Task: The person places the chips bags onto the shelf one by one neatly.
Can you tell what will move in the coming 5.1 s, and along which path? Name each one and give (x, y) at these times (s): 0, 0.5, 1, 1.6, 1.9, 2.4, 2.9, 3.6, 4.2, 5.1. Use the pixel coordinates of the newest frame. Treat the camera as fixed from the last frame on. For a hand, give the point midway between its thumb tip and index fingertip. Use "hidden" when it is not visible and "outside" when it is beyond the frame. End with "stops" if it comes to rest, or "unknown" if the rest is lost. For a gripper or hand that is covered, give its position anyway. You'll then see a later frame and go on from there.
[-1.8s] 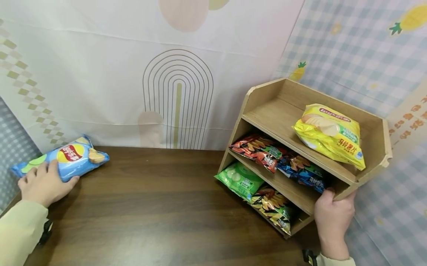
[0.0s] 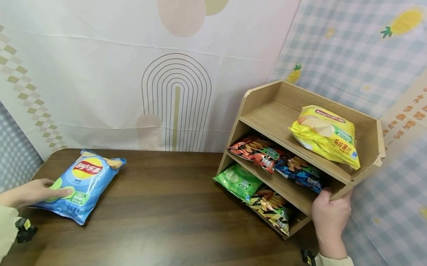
blue Lay's chips bag: hidden hidden (87, 180) (95, 176) (106, 162) (133, 144) (159, 134) (202, 110) (245, 95) (263, 117)

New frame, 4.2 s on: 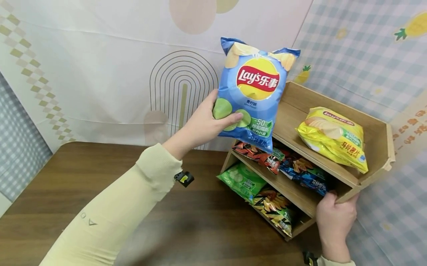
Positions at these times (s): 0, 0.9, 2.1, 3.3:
blue Lay's chips bag: (253, 94) (269, 117) (281, 115) hidden
left hand: (238, 102) (247, 117) (262, 124) unknown

